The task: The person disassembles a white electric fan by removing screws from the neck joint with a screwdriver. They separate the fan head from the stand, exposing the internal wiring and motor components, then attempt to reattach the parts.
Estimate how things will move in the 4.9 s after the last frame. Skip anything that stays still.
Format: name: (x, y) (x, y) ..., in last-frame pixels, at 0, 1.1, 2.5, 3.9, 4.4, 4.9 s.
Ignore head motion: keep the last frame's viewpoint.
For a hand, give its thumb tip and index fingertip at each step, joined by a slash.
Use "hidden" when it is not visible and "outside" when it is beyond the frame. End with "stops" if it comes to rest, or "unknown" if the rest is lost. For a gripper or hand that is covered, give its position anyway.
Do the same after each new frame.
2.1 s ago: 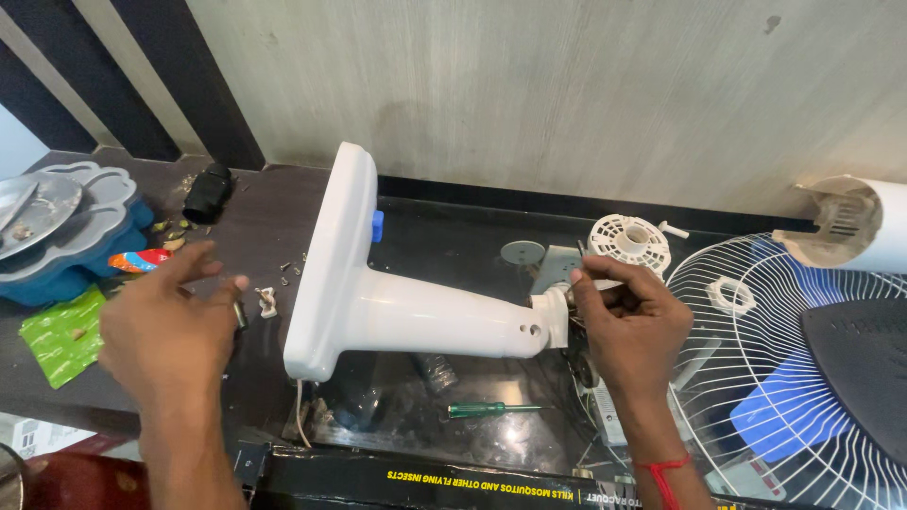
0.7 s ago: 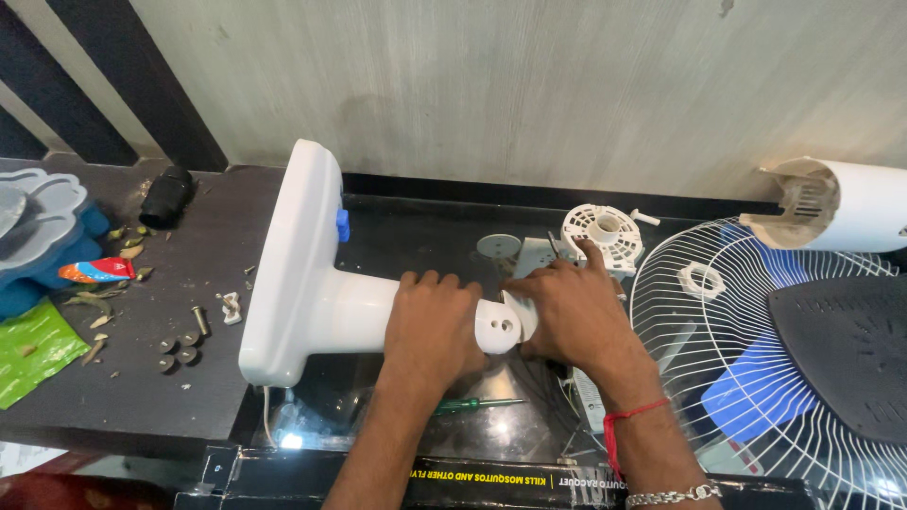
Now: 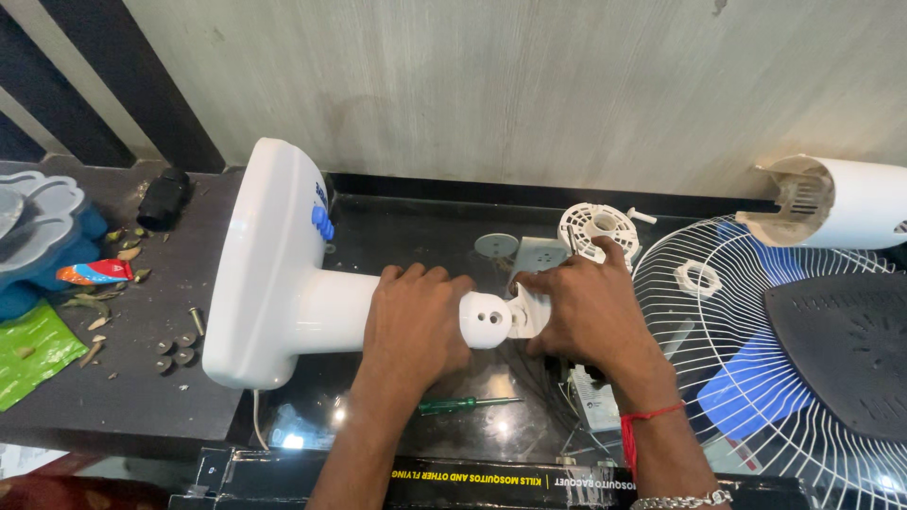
white fan stand with base and blue buttons: (295, 305) (312, 287) (367, 245) stops
fan motor with white neck bracket: (550, 312) (606, 314) (592, 320) (592, 320) (613, 314) (613, 314)
left hand: (455, 343)/(460, 302) (482, 333)/(492, 265) (486, 357)/(516, 308) (460, 398)/(522, 324) (509, 294)/(508, 262) (543, 360)/(538, 274)
right hand: (536, 349)/(518, 279) (584, 348)/(582, 272) (571, 374)/(550, 296) (579, 351)/(547, 271) (664, 247)/(672, 235) (672, 277)/(679, 265)

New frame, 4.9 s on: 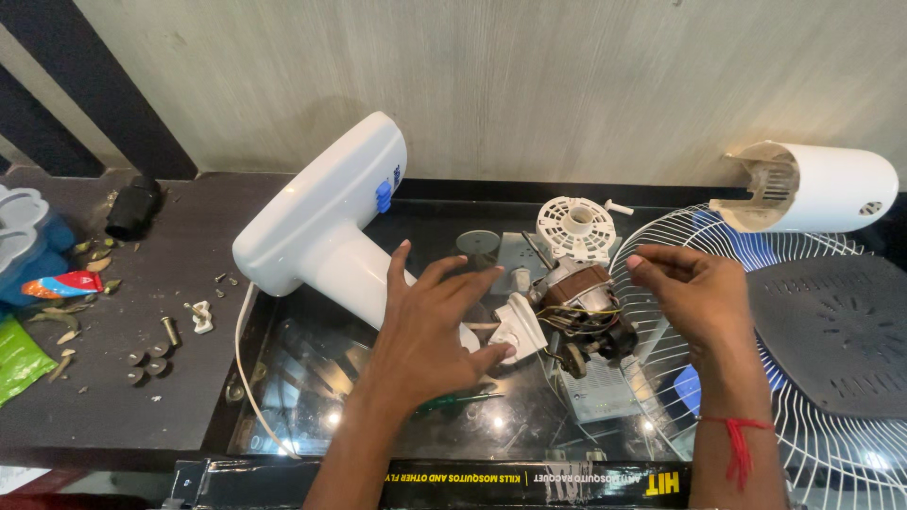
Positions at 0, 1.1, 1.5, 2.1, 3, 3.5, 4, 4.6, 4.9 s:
fan motor with white neck bracket: (571, 305) (553, 284) (549, 282) (549, 274) stops
left hand: (507, 354)/(497, 269) (512, 367)/(488, 274) (517, 382)/(486, 267) (491, 294)/(475, 247) (433, 299)/(336, 315) (424, 287)/(375, 303) (424, 286)/(378, 298) (399, 288)/(385, 277) (411, 295)/(388, 272)
right hand: (632, 267)/(639, 255) (601, 219)/(580, 223) (616, 215)/(601, 229) (633, 236)/(650, 260) (490, 361)/(477, 312) (492, 340)/(473, 326) (487, 341)/(477, 327) (469, 342)/(449, 319) (487, 324)/(459, 295)

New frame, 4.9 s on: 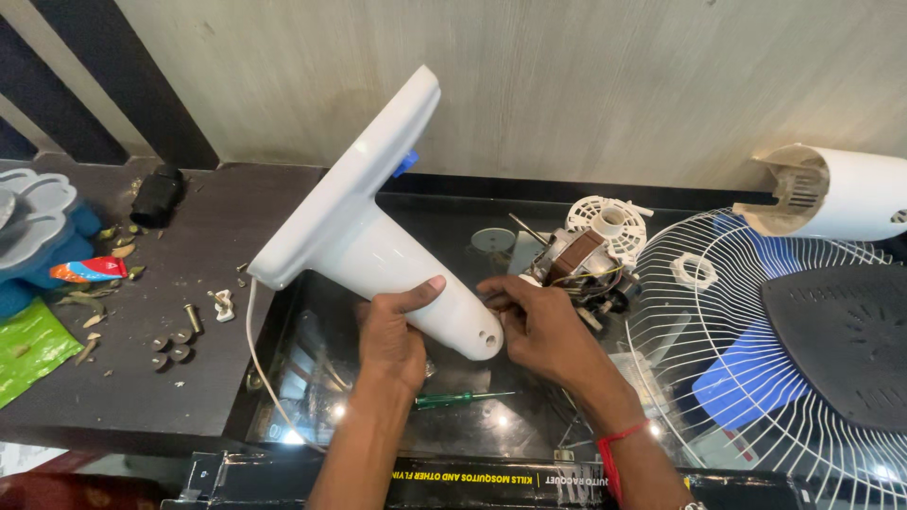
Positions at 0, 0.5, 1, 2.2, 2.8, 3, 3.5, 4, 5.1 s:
white fan stand with base and blue buttons: (361, 238) (410, 236) (421, 245) (418, 241) (440, 262) (435, 259) (436, 263) (385, 227) (355, 232)
fan motor with white neck bracket: (575, 265) (577, 263) (593, 280) (573, 262) stops
left hand: (435, 285)/(411, 262) (454, 319)/(438, 289) (434, 318)/(435, 296) (417, 315)/(413, 292) (430, 324)/(423, 293) (434, 328)/(425, 295) (441, 336)/(428, 295) (430, 311)/(398, 262) (417, 286)/(395, 268)
right hand: (509, 317)/(482, 287) (495, 318)/(483, 294) (491, 322)/(490, 266) (590, 276)/(586, 267) (422, 256)/(337, 158) (415, 249)/(319, 152) (390, 237)/(329, 187) (589, 199)/(594, 196) (581, 261)/(585, 251)

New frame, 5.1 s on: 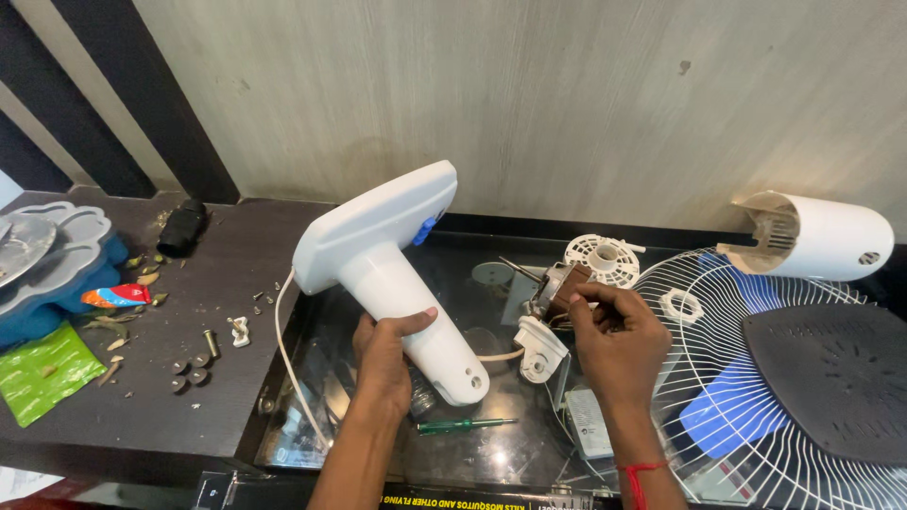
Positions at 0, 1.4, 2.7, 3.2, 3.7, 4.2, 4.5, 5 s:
white fan stand with base and blue buttons: (373, 266) (382, 290) (382, 290) (382, 290) (382, 290) (382, 290) (383, 286) (391, 277)
left hand: (427, 316)/(406, 299) (452, 276)/(535, 276) (465, 273)/(560, 283) (397, 291)/(380, 305) (421, 337)/(412, 244) (424, 409)/(484, 311) (436, 408)/(474, 343) (520, 384)/(520, 290)
right hand: (577, 298)/(581, 289) (506, 387)/(499, 300) (508, 343)/(503, 279) (631, 295)/(633, 331) (611, 314)/(636, 275) (578, 358)/(575, 349) (543, 364)/(560, 378) (558, 347)/(545, 350)

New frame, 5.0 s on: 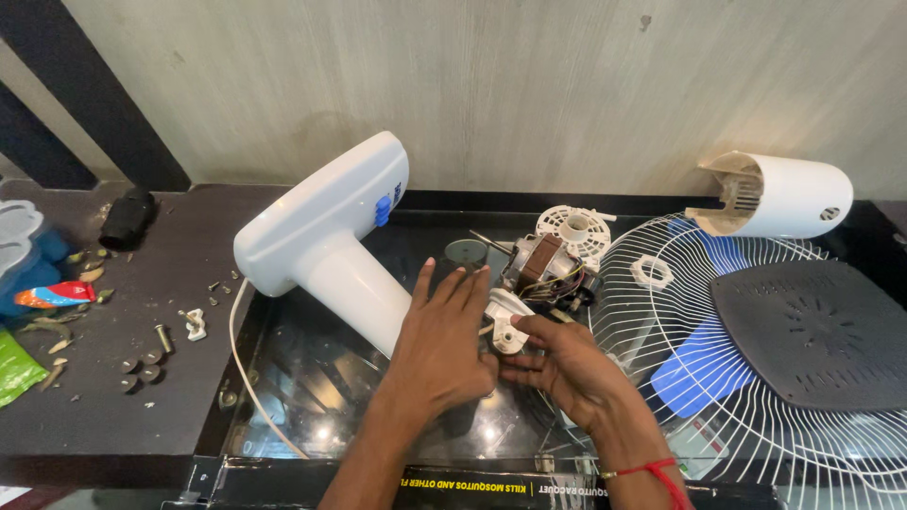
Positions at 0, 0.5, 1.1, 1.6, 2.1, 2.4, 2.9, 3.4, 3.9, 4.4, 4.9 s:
left hand: (481, 361)/(476, 265) (523, 351)/(484, 281) (521, 353)/(483, 283) (516, 356)/(484, 283) (518, 361)/(484, 283) (516, 361)/(495, 284) (510, 372)/(498, 295) (506, 363)/(496, 279) (513, 355)/(491, 276) (517, 358)/(487, 269) (528, 350)/(486, 296)
right hand: (518, 320)/(507, 325) (541, 322)/(528, 328) (574, 327)/(557, 332) (555, 324)/(543, 324) (547, 321)/(541, 321) (543, 317)/(540, 316) (532, 321)/(534, 321) (541, 322)/(521, 311) (541, 320)/(526, 311) (548, 317)/(537, 309) (559, 319)/(541, 325)

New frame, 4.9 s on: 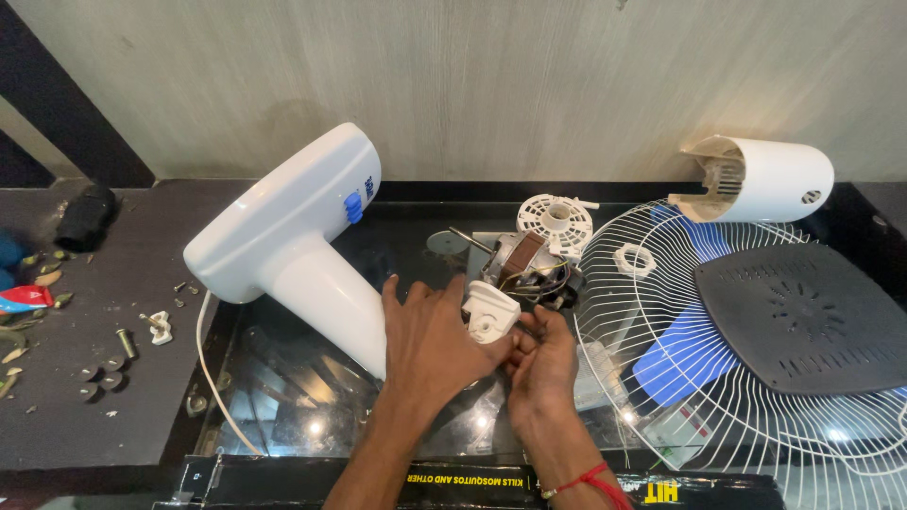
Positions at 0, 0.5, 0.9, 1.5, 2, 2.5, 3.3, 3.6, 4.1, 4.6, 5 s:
left hand: (509, 343)/(465, 288) (520, 324)/(474, 296) (517, 326)/(472, 303) (516, 329)/(472, 304) (511, 336)/(471, 307) (499, 338)/(467, 306) (501, 335)/(467, 304) stops
right hand: (542, 310)/(524, 317) (584, 311)/(517, 311) (546, 307)/(522, 305) (531, 323)/(524, 322) (532, 317)/(527, 321) (550, 311)/(551, 323) (543, 327)/(547, 318) (537, 328)/(541, 319) (539, 329)/(553, 319) (542, 321)/(564, 323) (544, 321)/(573, 324)

